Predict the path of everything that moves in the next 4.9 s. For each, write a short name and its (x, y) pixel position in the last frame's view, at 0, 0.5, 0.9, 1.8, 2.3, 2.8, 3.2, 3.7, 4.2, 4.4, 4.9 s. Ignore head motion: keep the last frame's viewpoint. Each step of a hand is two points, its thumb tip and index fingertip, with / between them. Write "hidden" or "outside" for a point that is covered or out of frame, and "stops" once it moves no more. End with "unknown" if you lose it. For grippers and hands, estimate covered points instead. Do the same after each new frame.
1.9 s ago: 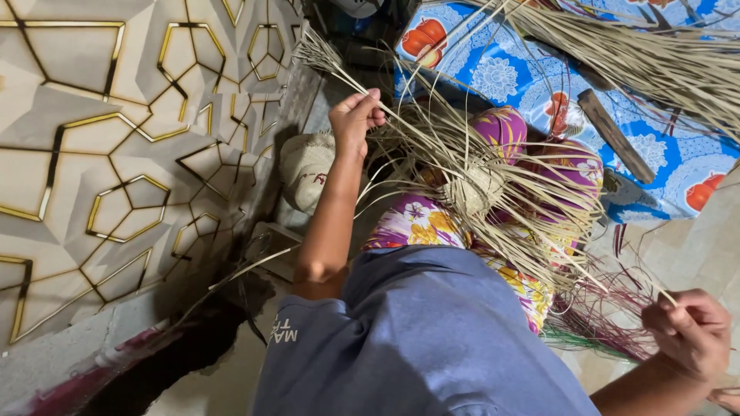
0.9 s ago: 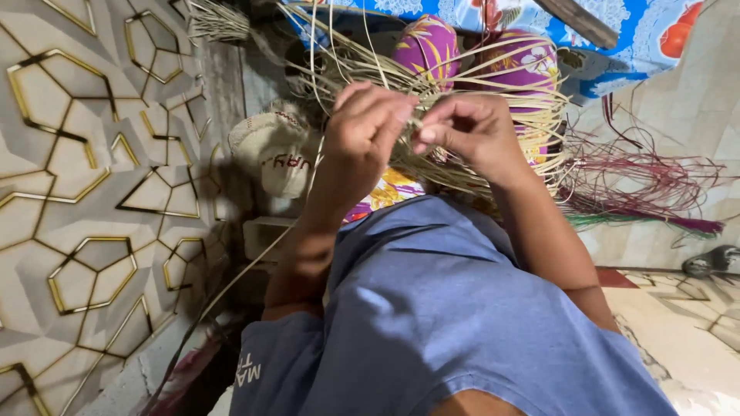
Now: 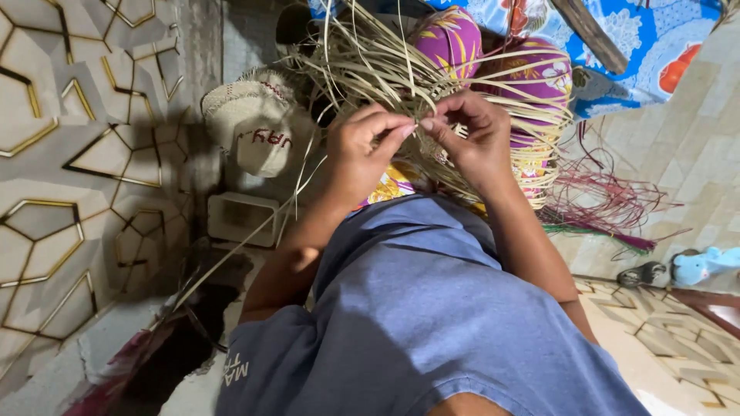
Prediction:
left hand: (412, 128)/(414, 124) (393, 131)/(393, 127) (399, 128)/(399, 125) (397, 125)/(396, 132) (399, 126)/(398, 128) (398, 128)/(397, 131) (398, 128)/(395, 133) (398, 133)/(396, 140) (406, 133)/(402, 139) (407, 130)/(405, 136) (405, 135)/(409, 136)
right hand: (418, 122)/(432, 113) (412, 117)/(424, 114) (414, 112)/(427, 113) (528, 83)/(546, 83) (432, 138)/(443, 121) (436, 138)/(430, 103) (412, 173)/(415, 116) (407, 129)/(413, 130) (413, 119)/(407, 121) (406, 116)/(405, 120) (404, 139)/(421, 141)

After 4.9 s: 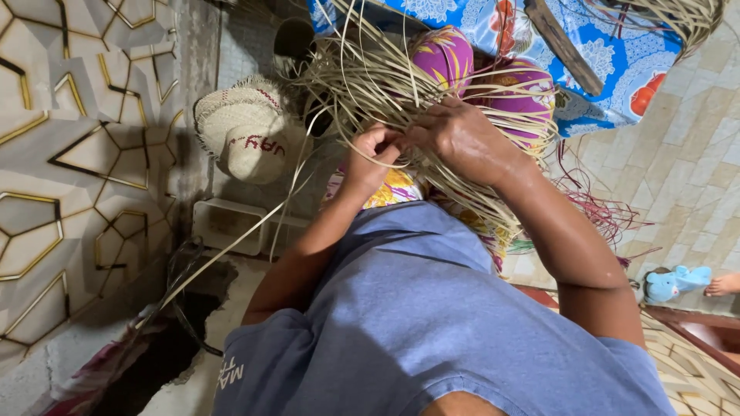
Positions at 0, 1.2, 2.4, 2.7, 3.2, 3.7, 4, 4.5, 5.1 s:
left hand: (403, 144)/(406, 145) (409, 142)/(408, 137) (409, 142)/(403, 146) (405, 138)/(401, 143) (417, 139)/(413, 141) (416, 144)/(412, 152) (425, 139)/(421, 143) (421, 144)/(424, 139) (411, 146)/(415, 144)
right hand: (403, 145)/(419, 148) (417, 141)/(411, 131) (418, 134)/(432, 138) (407, 127)/(420, 129) (408, 126)/(411, 125) (404, 136)/(411, 132) (412, 124)/(422, 121) (417, 131)/(423, 133) (422, 161)/(422, 159)

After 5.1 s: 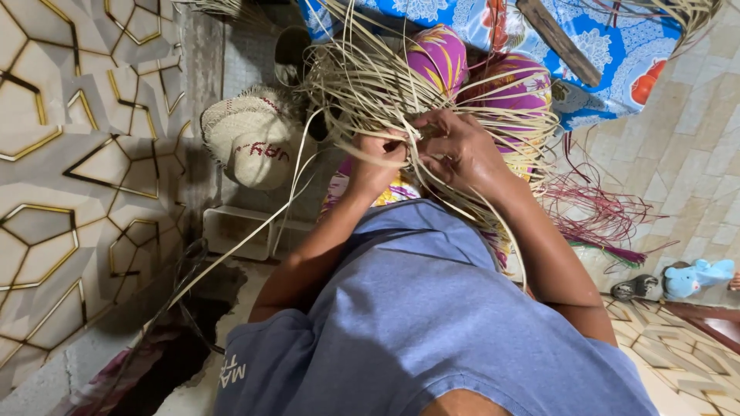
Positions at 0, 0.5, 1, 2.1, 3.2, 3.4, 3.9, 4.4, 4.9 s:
partly woven straw piece with loose strands: (423, 134) (427, 130) (427, 130) (429, 137) (437, 141) stops
left hand: (408, 145)/(413, 143) (413, 145)/(418, 144) (417, 143)/(415, 142) (412, 138)/(414, 138) (408, 142)/(413, 138) (414, 141)/(416, 135) (412, 139)/(412, 137) (435, 140)/(421, 131) (359, 60)/(356, 69)
right hand: (417, 159)/(417, 157) (429, 148)/(427, 143) (430, 142)/(430, 147) (444, 142)/(447, 131) (450, 135)/(454, 136) (447, 133)/(444, 141) (438, 135)/(438, 130) (418, 195)/(409, 169) (503, 256)/(494, 258)

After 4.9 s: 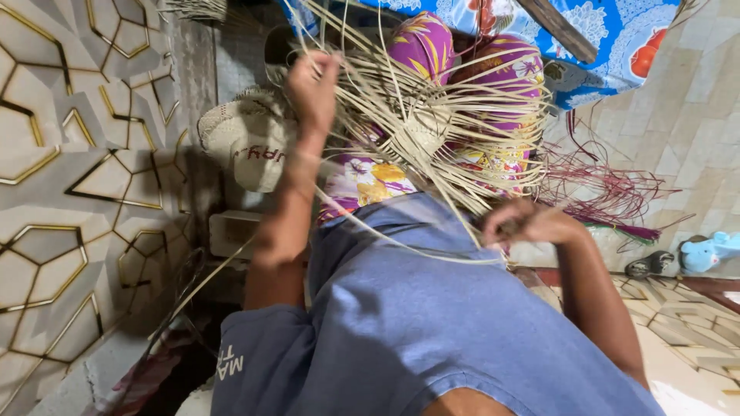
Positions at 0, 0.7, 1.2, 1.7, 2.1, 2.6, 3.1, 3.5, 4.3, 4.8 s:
partly woven straw piece with loose strands: (421, 131) (419, 136) (415, 134) (418, 127) (420, 125) (421, 124) (420, 123) (423, 117) stops
left hand: (338, 55)/(336, 65) (365, 138)/(366, 137) (387, 156)/(392, 149) (396, 146)/(397, 145) (396, 152)/(396, 148) (395, 153)/(393, 150) (395, 150)/(394, 147) (392, 144)/(392, 142) (409, 140)/(401, 146) (397, 145)/(395, 143)
right hand: (498, 244)/(489, 247) (514, 220)/(490, 223) (409, 175)/(424, 170) (407, 165)/(426, 160) (413, 148)/(422, 158) (418, 148)/(424, 156) (418, 148)/(423, 153) (417, 144)/(421, 150) (418, 138)/(423, 148) (418, 138)/(422, 150)

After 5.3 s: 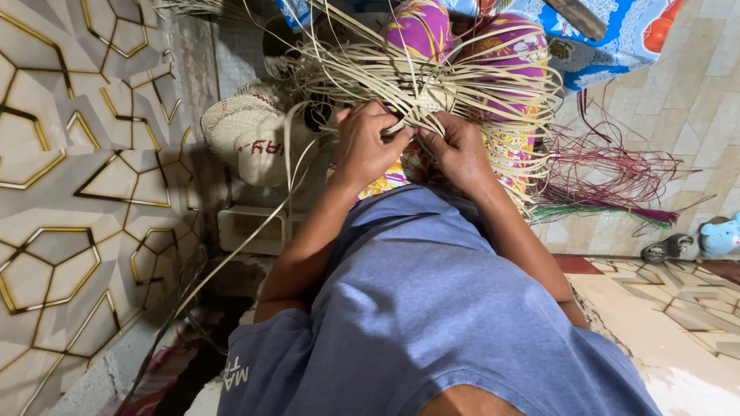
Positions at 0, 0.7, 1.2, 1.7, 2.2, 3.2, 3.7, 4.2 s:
partly woven straw piece with loose strands: (430, 101) (431, 98) (428, 108) (441, 108) (442, 108) (439, 115) (439, 120) (444, 122)
left hand: (407, 135)/(397, 135) (414, 127)/(405, 134) (411, 117)/(388, 123) (379, 87)/(380, 116) (378, 84)/(381, 106) (387, 101)/(391, 120) (383, 103)/(389, 122) (358, 123)/(371, 107)
right hand: (417, 128)/(421, 136) (422, 141)/(430, 132) (421, 158)/(432, 133) outside outside outside outside unknown

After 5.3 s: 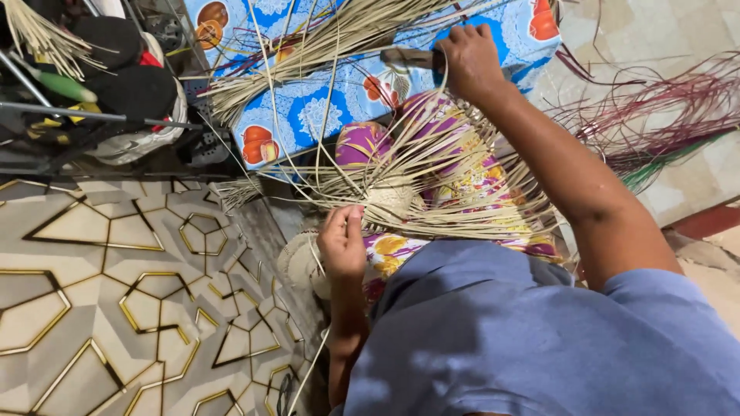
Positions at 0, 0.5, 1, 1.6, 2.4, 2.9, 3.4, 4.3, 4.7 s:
flat wooden stick: (437, 60) (580, 102) (431, 224) (457, 192) (598, 95) (530, 273) (517, 257) (484, 157) (438, 163)
single long straw strip: (444, 81) (445, 103) (447, 137) (451, 144) (414, 248) (408, 208) (406, 182) (383, 218) (385, 186)
left hand: (353, 212)/(362, 208) (350, 211)/(359, 216) (415, 232)/(415, 230) (431, 238)/(436, 237) (315, 375)/(299, 381) (383, 242)/(401, 250) (434, 243)/(445, 253) (360, 230)/(369, 214) (405, 216)/(406, 212)
right hand: (447, 70)/(439, 51) (535, 124)/(539, 143) (411, 227)/(413, 214) (417, 192)/(445, 207) (587, 65)/(573, 93) (476, 277)/(441, 248) (441, 242)/(442, 230) (459, 153)/(437, 177) (412, 150)/(386, 177)

